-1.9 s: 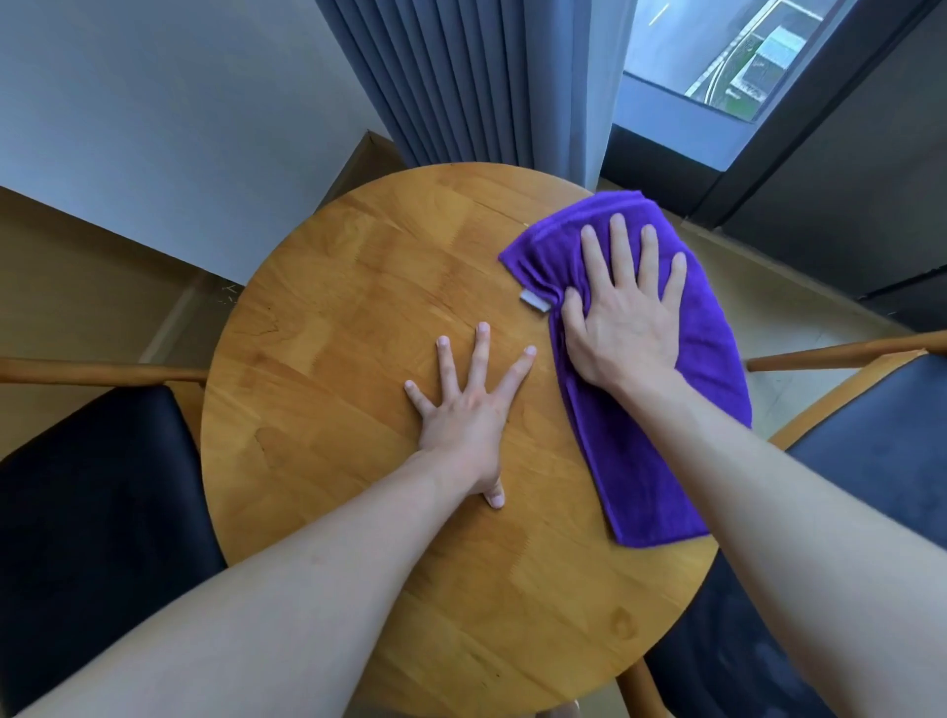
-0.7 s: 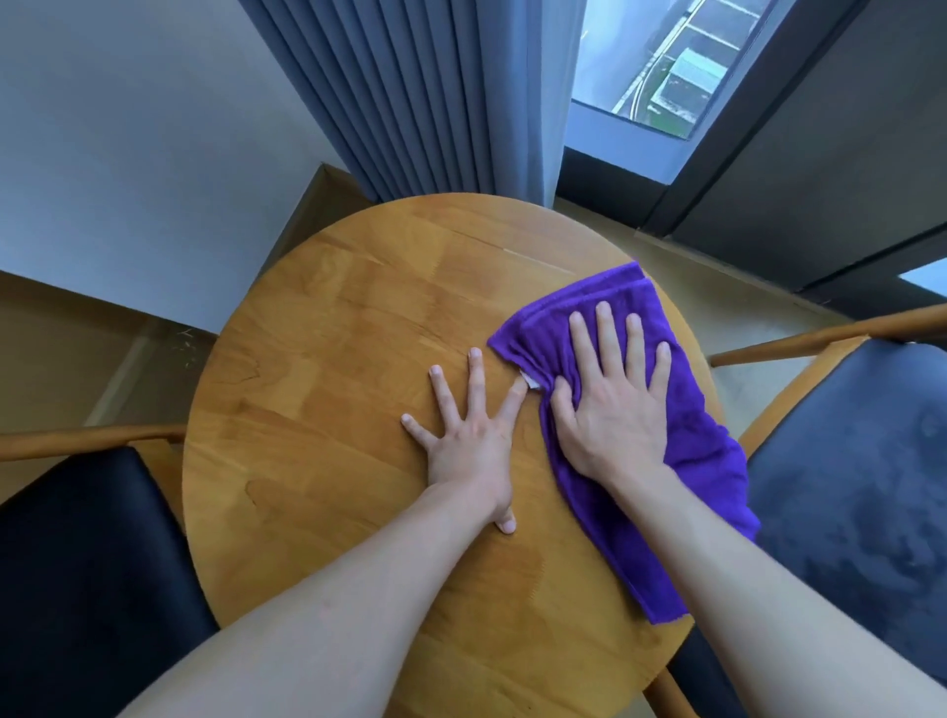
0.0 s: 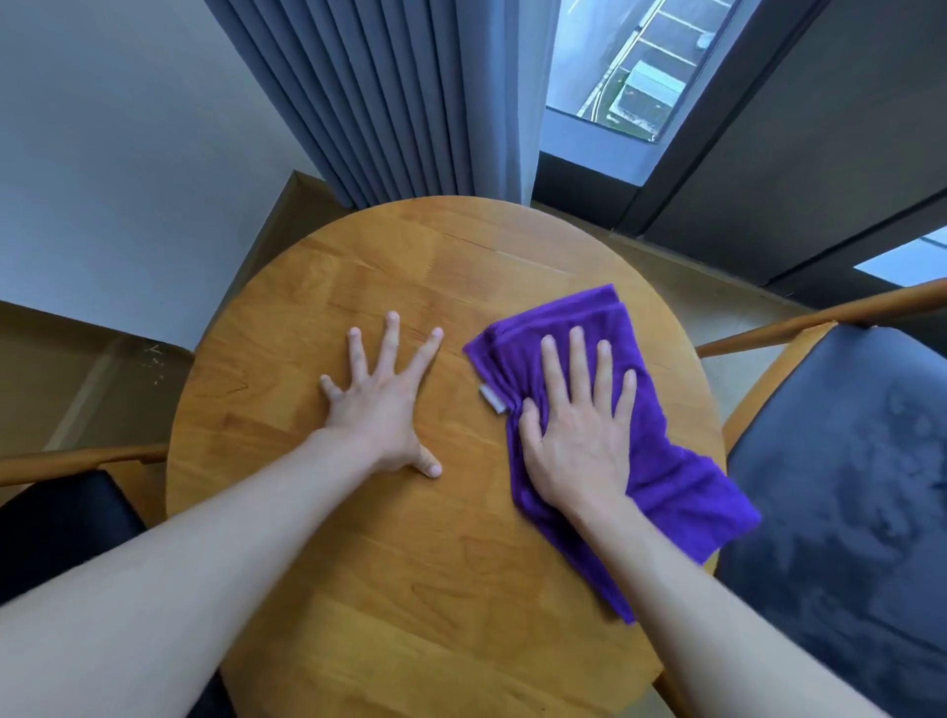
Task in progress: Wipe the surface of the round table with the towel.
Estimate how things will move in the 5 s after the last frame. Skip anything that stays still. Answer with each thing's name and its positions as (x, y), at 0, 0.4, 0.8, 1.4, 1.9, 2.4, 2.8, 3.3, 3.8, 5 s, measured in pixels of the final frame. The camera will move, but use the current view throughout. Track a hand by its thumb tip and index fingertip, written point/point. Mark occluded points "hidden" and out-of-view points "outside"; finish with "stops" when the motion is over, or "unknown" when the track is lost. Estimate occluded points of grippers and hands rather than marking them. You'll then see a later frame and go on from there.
purple towel: (607, 441) (589, 418) (568, 497) (580, 426) (575, 355) (570, 421) (543, 355) (505, 415) (480, 331) (444, 360)
left hand: (444, 473)/(436, 320) (442, 472)/(436, 321) (433, 462)/(434, 325) (440, 471)/(434, 325) (441, 471)/(434, 321) (397, 455)/(393, 307) (353, 460)/(363, 316) (352, 464)/(361, 317) (356, 463)/(366, 319) (319, 412)/(318, 348)
right hand: (533, 402)/(556, 343) (519, 350)/(536, 293) (480, 490)/(482, 420) (490, 411)/(484, 347) (498, 317)/(508, 258) (491, 399)/(485, 334) (460, 307)/(468, 248) (420, 394)/(414, 326) (402, 289)/(413, 233) (371, 340)/(357, 285)

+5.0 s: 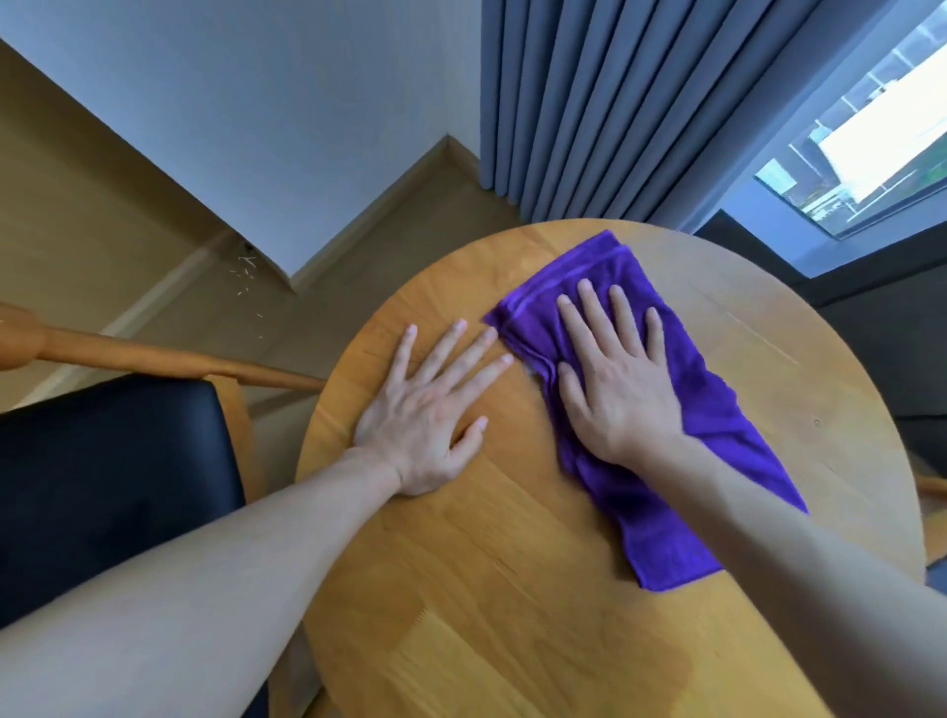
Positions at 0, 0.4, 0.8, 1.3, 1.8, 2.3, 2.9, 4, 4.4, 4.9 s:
purple towel: (644, 415) (663, 444) (697, 471) (678, 473) (684, 527) (642, 600) (647, 641) (810, 622) (856, 550) (811, 583)
left hand: (483, 418)/(504, 350) (476, 416)/(501, 348) (474, 413)/(499, 347) (476, 414)/(501, 350) (474, 414)/(495, 351) (431, 496)/(427, 427) (431, 493)/(426, 424) (648, 577)/(652, 495) stops
right hand: (565, 362)/(567, 298) (597, 384)/(633, 324) (653, 398)/(710, 354) (618, 406)/(657, 347) (620, 476)/(651, 409) (575, 568)/(566, 491) (582, 613)/(564, 537) (755, 590)/(785, 518) (824, 577)/(809, 493) (757, 609)/(739, 521)

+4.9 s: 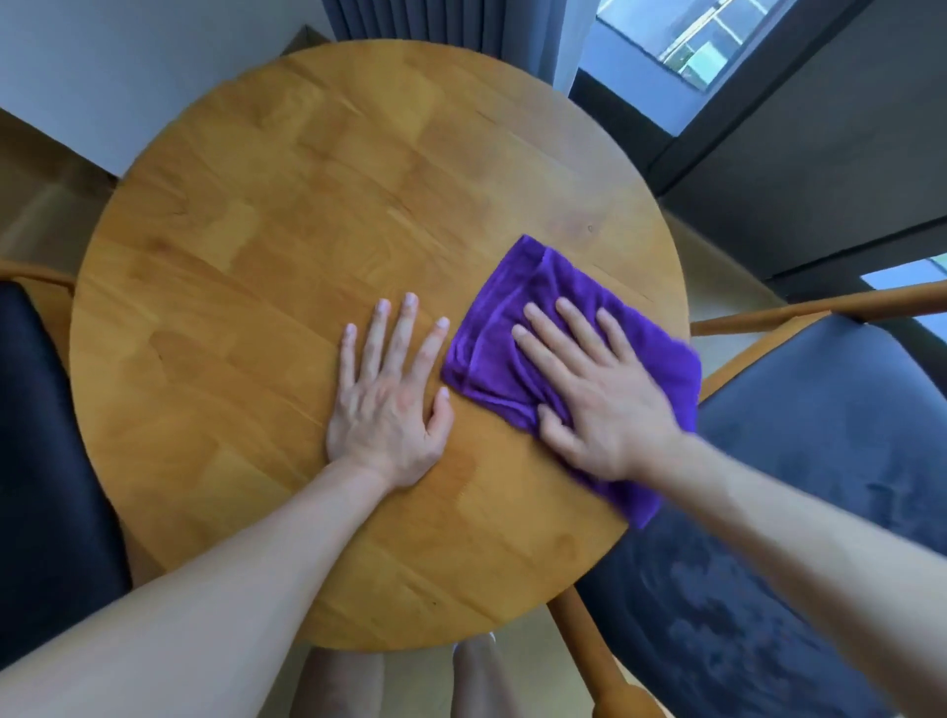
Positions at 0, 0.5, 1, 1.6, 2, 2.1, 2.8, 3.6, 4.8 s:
purple towel: (584, 373) (593, 269) (605, 237) (571, 248) (519, 224) (496, 217) (328, 199) (260, 378) (357, 491)
left hand: (441, 390)/(435, 315) (442, 394)/(437, 317) (443, 397)/(438, 320) (351, 301)/(339, 244) (241, 280)/(225, 230) (231, 290)/(213, 235) (148, 291)/(130, 230) (80, 397)/(96, 331) (276, 541)/(256, 471)
right hand: (542, 406)/(521, 328) (501, 234)/(537, 160) (535, 212)/(553, 137) (514, 168)/(573, 112) (449, 142)/(493, 75) (419, 139)/(455, 68) (217, 184)/(210, 119) (170, 449)/(121, 397) (350, 540)/(309, 470)

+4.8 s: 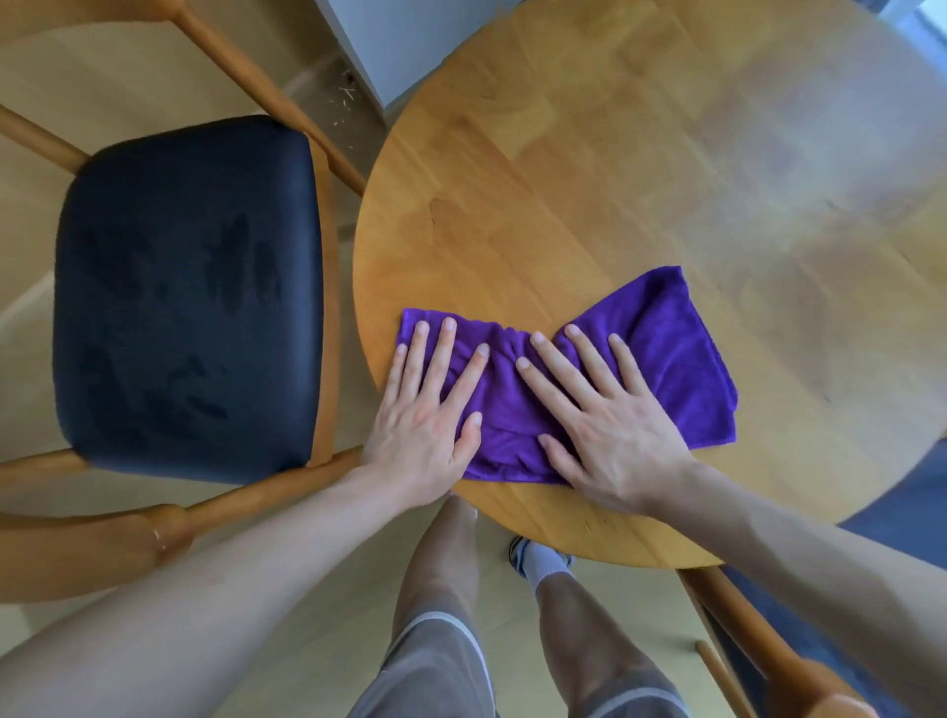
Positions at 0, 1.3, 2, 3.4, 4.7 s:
purple towel: (562, 392) (859, 360) (740, 113) (487, 235) (568, 422)
left hand: (473, 411)/(476, 344) (812, 407)/(826, 306) (685, 137)/(652, 36) (437, 279)/(396, 212) (456, 428)/(443, 417)
right hand: (543, 433)/(529, 356) (866, 377)/outside (721, 120)/(850, 3) (472, 244)/(493, 168) (549, 428)/(587, 337)

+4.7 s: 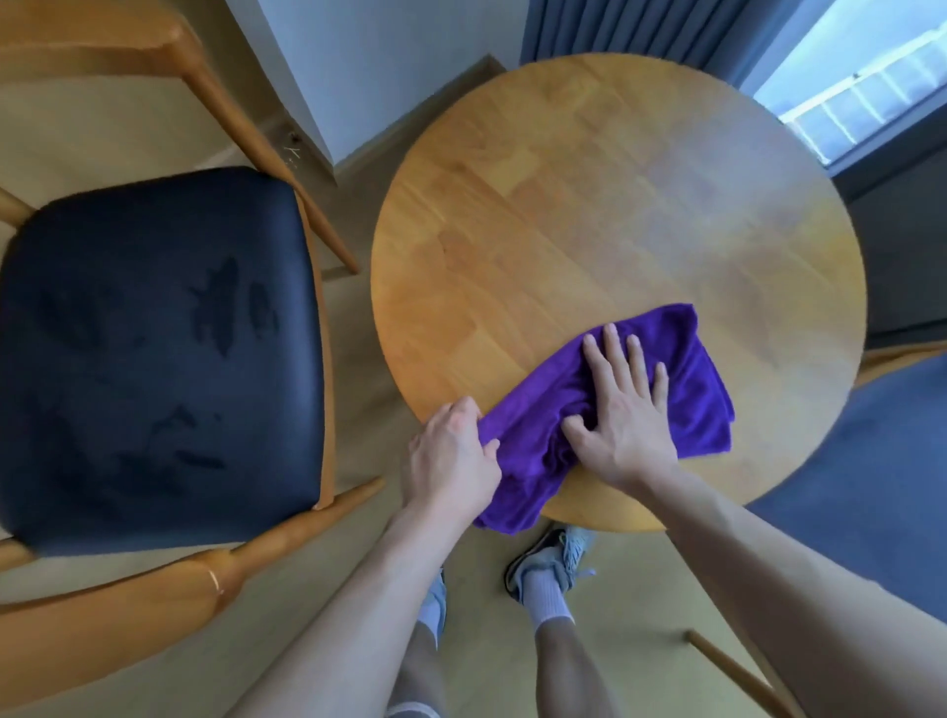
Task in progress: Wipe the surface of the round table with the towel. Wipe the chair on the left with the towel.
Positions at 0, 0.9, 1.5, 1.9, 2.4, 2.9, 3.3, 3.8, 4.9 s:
purple towel: (592, 407) (608, 465) (307, 582) (131, 680) (81, 652) (163, 594) (77, 632) (109, 618) (90, 629)
left hand: (491, 430)/(479, 421) (514, 586)/(536, 575) outside/(251, 706) outside outside outside outside outside outside
right hand: (573, 417)/(591, 336) (569, 410)/(581, 375) (348, 581)/(348, 580) (144, 679)/(156, 548) outside/(38, 611) (123, 685)/(149, 556) outside/(41, 608) outside/(51, 578) outside/(61, 571)

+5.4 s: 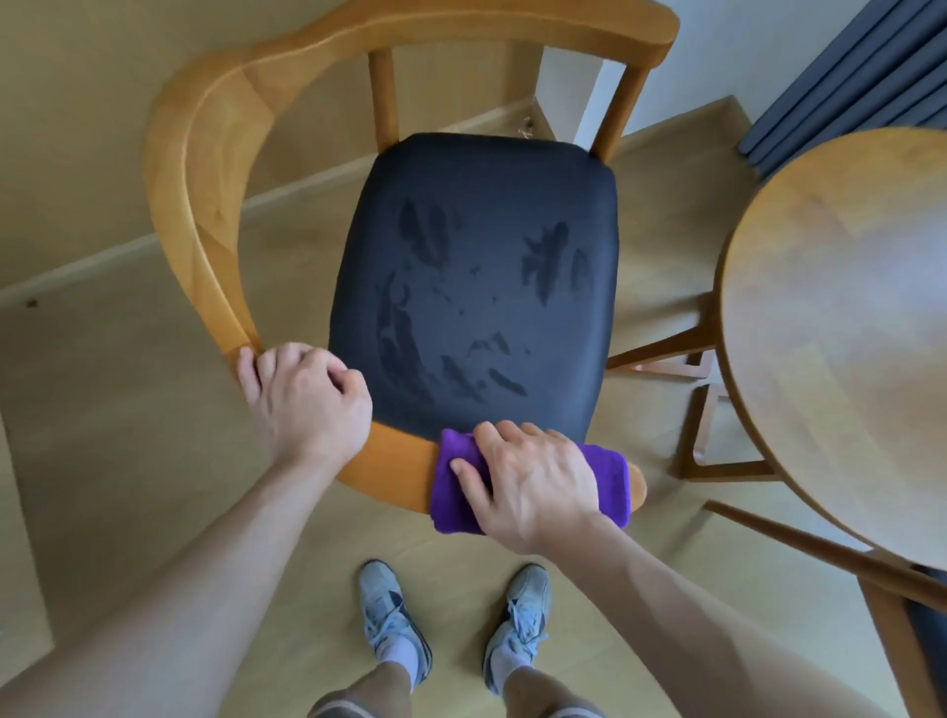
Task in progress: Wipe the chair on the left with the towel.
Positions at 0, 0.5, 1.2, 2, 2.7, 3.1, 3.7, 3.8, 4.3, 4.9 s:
purple towel: (530, 483) (410, 454) (405, 455) (314, 405) (273, 353) (236, 327) (211, 291) (204, 252) (212, 167) (246, 122)
left hand: (339, 372)/(346, 388) (291, 357)/(275, 384) (288, 301)/(244, 317) (213, 171)/(222, 117) (199, 164)/(200, 95) (195, 162)/(201, 95) (180, 325)/(215, 315) (196, 295)/(235, 286) (155, 109)/(197, 109) (228, 38)/(260, 74)
right hand: (456, 457)/(492, 466) (349, 412)/(377, 431) (368, 413)/(392, 432) (294, 350)/(300, 384) (213, 324)/(257, 326) (193, 272)/(230, 277) (166, 264)/(217, 210) (151, 207)/(204, 164) (202, 66)/(242, 91) (260, 27)/(295, 72)

